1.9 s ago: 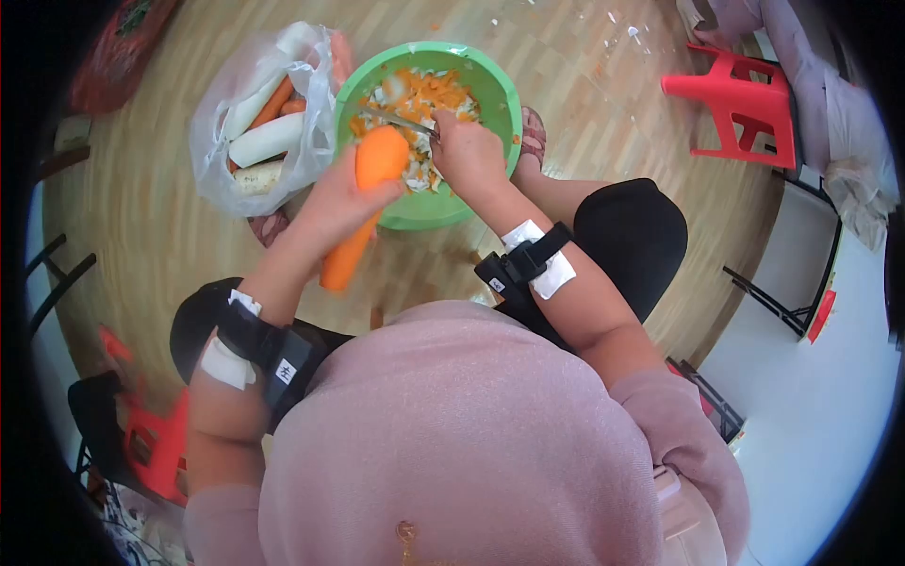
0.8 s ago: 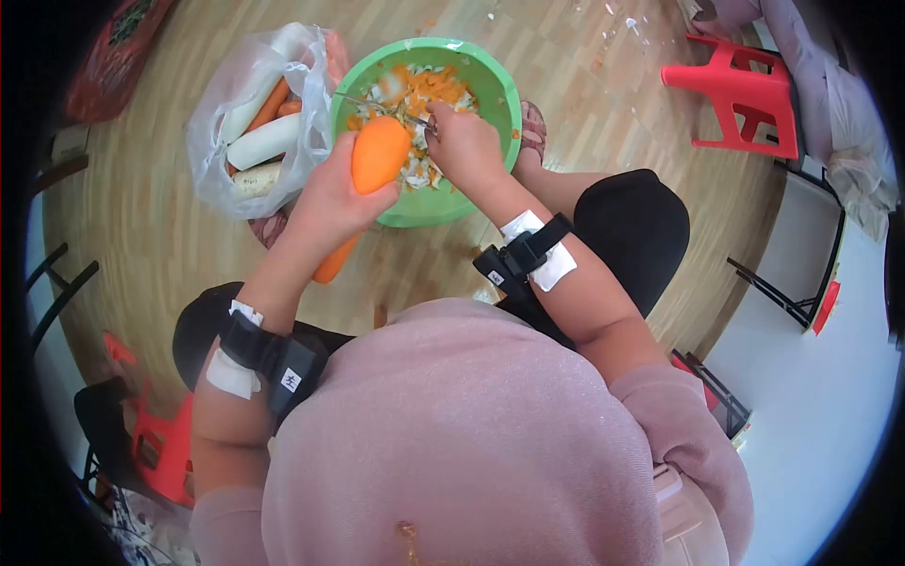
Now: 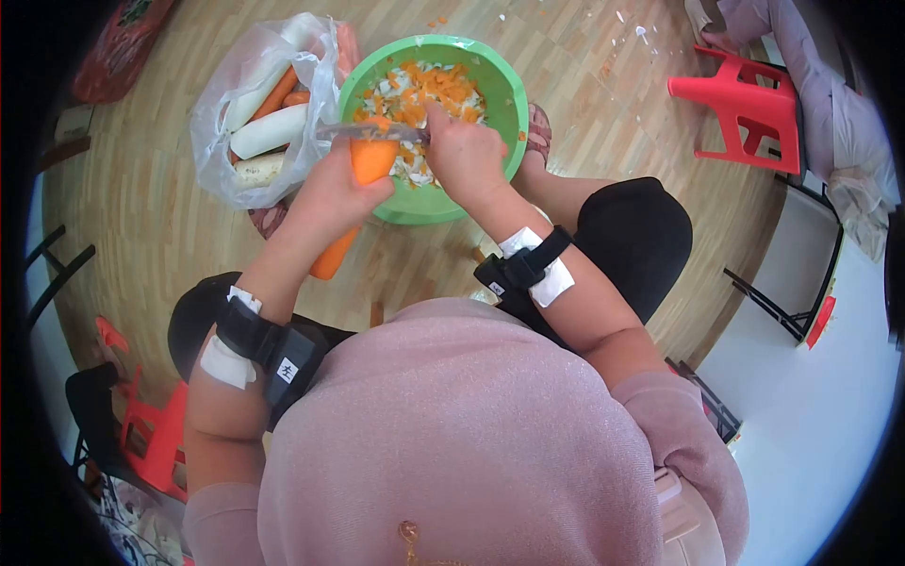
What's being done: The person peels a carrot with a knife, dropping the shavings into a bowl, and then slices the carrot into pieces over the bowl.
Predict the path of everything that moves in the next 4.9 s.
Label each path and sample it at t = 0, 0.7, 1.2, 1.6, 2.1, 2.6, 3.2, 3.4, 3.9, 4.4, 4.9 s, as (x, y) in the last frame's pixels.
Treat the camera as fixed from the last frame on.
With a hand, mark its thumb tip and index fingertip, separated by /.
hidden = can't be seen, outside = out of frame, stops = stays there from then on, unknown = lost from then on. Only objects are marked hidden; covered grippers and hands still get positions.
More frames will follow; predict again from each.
large orange carrot: (358, 195) (356, 196) (356, 194) (358, 191) (357, 191) (361, 177) (397, 184) (390, 181) (424, 145) (391, 136) (385, 150)
kitchen knife: (396, 133) (392, 139) (396, 130) (398, 131) (399, 132) (428, 93) (457, 78) (447, 72) (496, 15) (428, 76) (422, 95)
left hand: (385, 184)/(367, 150) (378, 188)/(355, 148) (382, 181)/(352, 146) (382, 178)/(355, 142) (382, 178)/(358, 145) (394, 171)/(366, 125) (413, 166)/(402, 130) (421, 158)/(405, 121) (473, 121)/(452, 57) (442, 109)/(427, 72) (435, 126)/(430, 96)
right hand: (434, 138)/(431, 111) (431, 145)/(435, 136) (424, 147)/(424, 124) (422, 149)/(421, 124) (430, 144)/(434, 129) (418, 125)/(409, 125) (429, 94)/(428, 118) (423, 86)/(412, 104) (477, 39)/(466, 40) (440, 88)/(458, 82) (445, 100)/(467, 93)

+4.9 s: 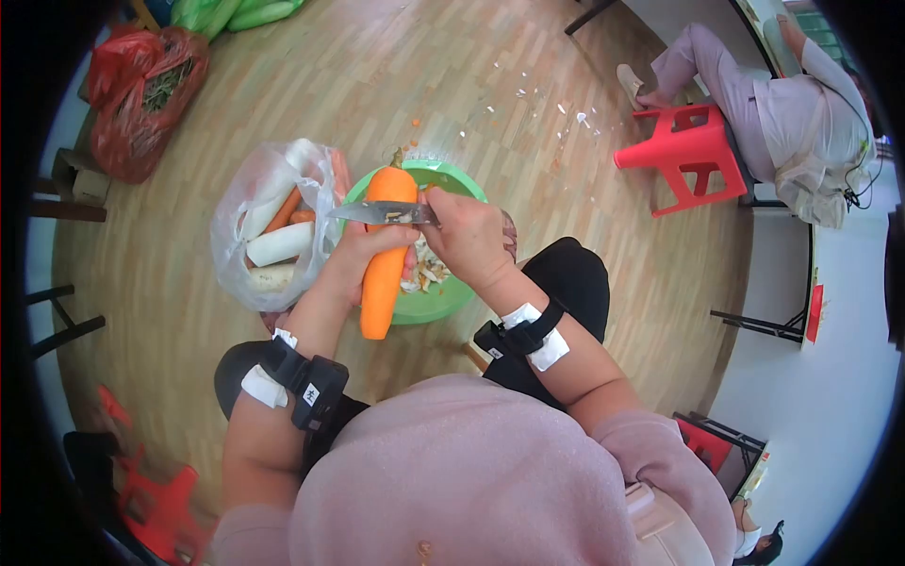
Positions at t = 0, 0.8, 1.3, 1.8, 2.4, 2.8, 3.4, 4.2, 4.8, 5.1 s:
large orange carrot: (385, 252) (374, 257) (394, 269) (384, 267) (383, 260) (383, 252) (388, 268) (384, 273) (378, 267) (376, 277)
kitchen knife: (404, 214) (397, 220) (417, 176) (415, 180) (412, 217) (410, 228) (405, 232) (417, 208) (410, 215) (412, 221)
left hand: (415, 233)/(410, 214) (386, 230)/(399, 234) (406, 255)/(422, 267) (395, 267)/(413, 255) (420, 263)/(405, 223) (413, 260)/(402, 226) (418, 261)/(401, 235) (412, 267)/(393, 229) (406, 257)/(388, 221) (406, 262)/(392, 236)
right hand: (419, 216)/(434, 209) (409, 220)/(422, 217) (435, 189)/(448, 188) (428, 198)/(439, 198) (431, 228)/(436, 220) (431, 237)/(437, 226) (428, 229)/(441, 230) (436, 218)/(447, 215) (431, 216)/(444, 218) (432, 218)/(444, 226)

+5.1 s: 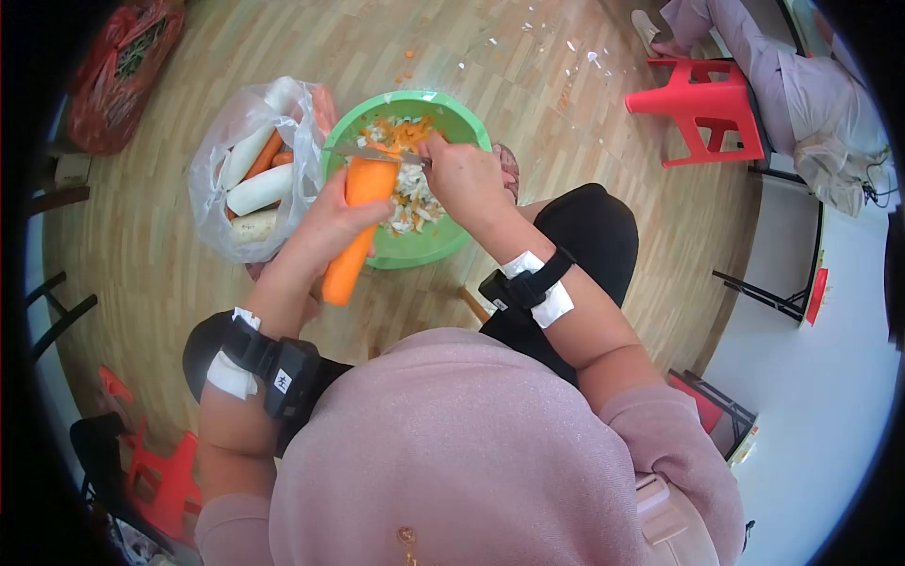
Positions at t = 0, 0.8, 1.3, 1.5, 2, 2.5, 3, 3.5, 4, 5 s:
kitchen knife: (400, 157) (415, 160) (390, 160) (380, 177) (384, 162) (387, 160) (393, 157) (379, 174) (385, 176) (414, 170)
left hand: (392, 205)/(377, 175) (393, 223)/(370, 186) (388, 222)/(358, 186) (389, 222)/(362, 186) (386, 222)/(359, 195) (383, 220)/(352, 190) (380, 222)/(352, 192) (376, 222)/(349, 181) (384, 229)/(359, 191) (399, 213)/(376, 184)
right hand: (424, 153)/(438, 162) (429, 172)/(437, 173) (406, 174)/(416, 164) (404, 181)/(412, 171) (403, 175)/(415, 165) (402, 176)/(412, 169) (412, 169)/(423, 166) (403, 176)/(414, 173) (418, 177)/(423, 173) (412, 177)/(423, 175)

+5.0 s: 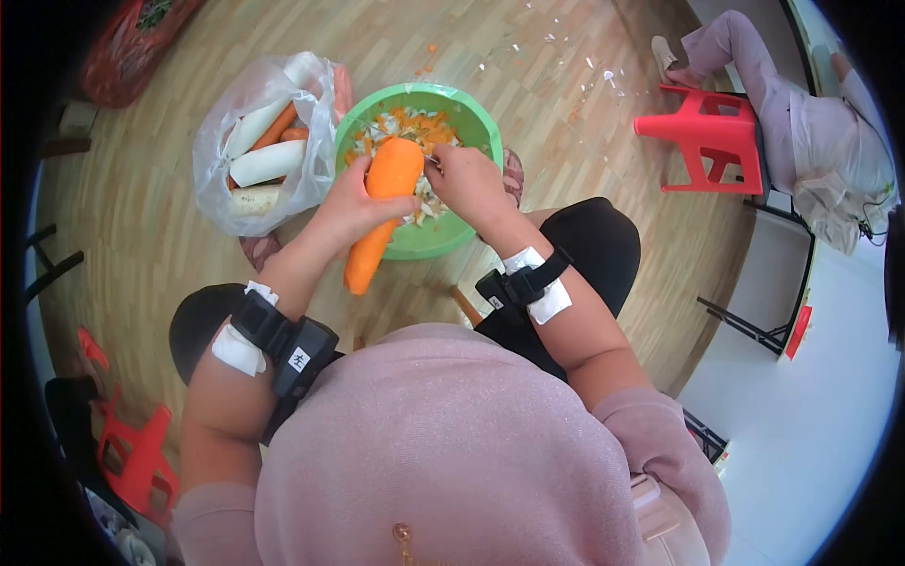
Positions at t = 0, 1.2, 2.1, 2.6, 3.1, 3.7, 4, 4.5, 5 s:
large orange carrot: (382, 211) (372, 211) (368, 196) (374, 211) (376, 209) (372, 200) (373, 195) (371, 187) (377, 196)
kitchen knife: (431, 161) (424, 141) (412, 149) (419, 160) (414, 155) (409, 150) (417, 143) (413, 148) (410, 157)
left hand: (417, 201)/(394, 170) (406, 205)/(387, 174) (394, 198)/(375, 160) (400, 214)/(385, 178) (399, 215)/(384, 178) (381, 213)/(373, 170) (385, 206)/(374, 163) (386, 194)/(374, 154) (388, 207)/(380, 164)
right hand: (429, 168)/(439, 168) (443, 158)/(457, 154) (426, 167)/(439, 168) (425, 166)/(435, 172) (417, 164)/(426, 166) (408, 176)/(409, 172) (404, 179)/(403, 189) (415, 168)/(417, 172) (430, 177)/(432, 178)

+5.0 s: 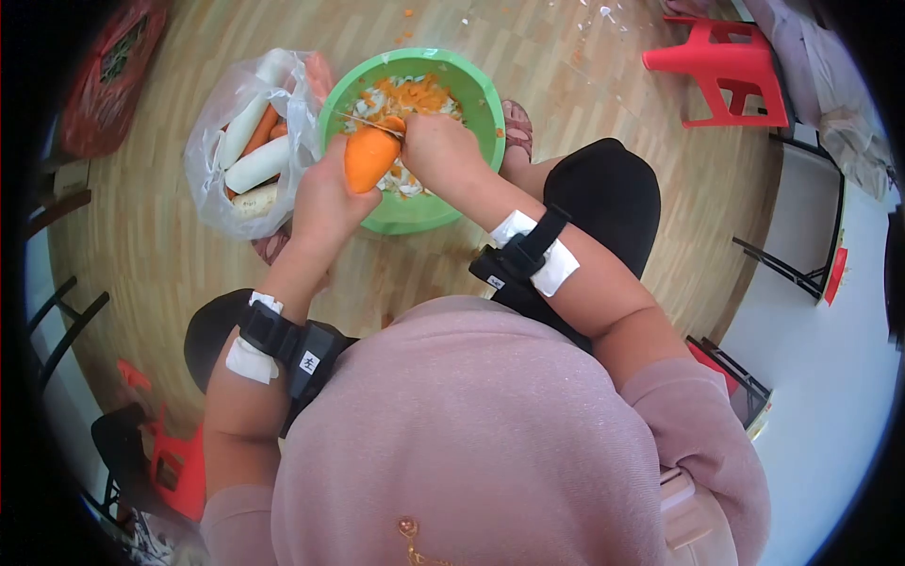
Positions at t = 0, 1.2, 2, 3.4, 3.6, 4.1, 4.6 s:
large orange carrot: (358, 178) (347, 156) (340, 155) (339, 173) (337, 174) (350, 183) (356, 186)
kitchen knife: (387, 130) (409, 117) (362, 141) (365, 144) (368, 138) (402, 94) (388, 105)
left hand: (371, 187)/(354, 145) (381, 169)/(355, 123) (374, 164)/(354, 125) (377, 174)/(367, 138) (371, 172)/(361, 142) (380, 182)/(367, 142) (391, 178)/(382, 137)
right hand: (412, 146)/(416, 147) (428, 130)/(434, 125) (390, 146)/(394, 135) (395, 145)/(395, 131) (399, 138)/(400, 125) (382, 115)/(385, 114) (353, 144)/(357, 136)

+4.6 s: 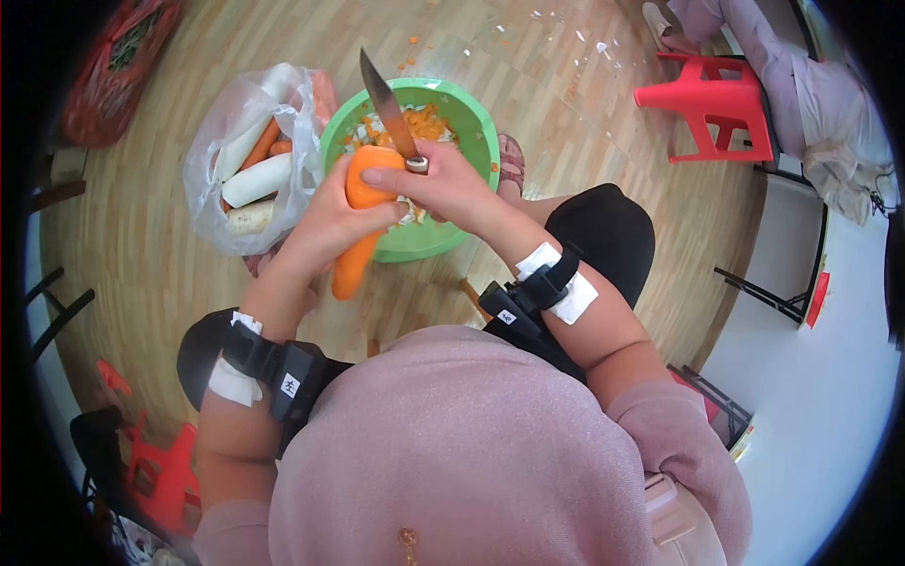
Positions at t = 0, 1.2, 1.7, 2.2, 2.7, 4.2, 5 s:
large orange carrot: (365, 215) (350, 183) (375, 202) (345, 188) (345, 200) (365, 189) (436, 196)
kitchen knife: (403, 139) (374, 170) (389, 157) (371, 170) (380, 170) (413, 173) (444, 167)
left hand: (400, 210)/(391, 168) (380, 196)/(363, 155) (395, 213)/(383, 172) (374, 202)/(361, 162) (376, 202)/(369, 165) (389, 219)/(380, 167) (474, 229)/(461, 148)
right hand: (369, 176)/(369, 166) (391, 183)/(396, 138) (404, 174)/(409, 145) (391, 181)/(378, 144) (401, 182)/(393, 138) (430, 220)/(430, 215) (435, 188)/(430, 193)

